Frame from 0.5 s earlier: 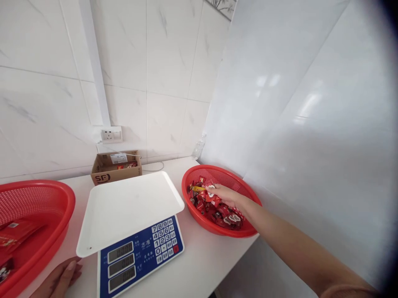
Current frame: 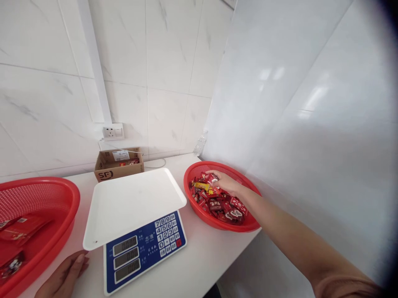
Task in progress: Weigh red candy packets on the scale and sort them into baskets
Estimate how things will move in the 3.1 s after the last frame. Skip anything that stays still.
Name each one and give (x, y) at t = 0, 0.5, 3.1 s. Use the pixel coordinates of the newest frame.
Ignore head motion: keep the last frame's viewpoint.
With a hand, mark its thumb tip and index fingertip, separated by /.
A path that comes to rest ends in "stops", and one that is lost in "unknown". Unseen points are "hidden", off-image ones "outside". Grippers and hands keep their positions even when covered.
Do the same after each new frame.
red candy packet with white label: (211, 178) (187, 179) (128, 205)
right hand: (211, 184)/(205, 173) (182, 180)/(182, 178) (207, 173)/(201, 169)

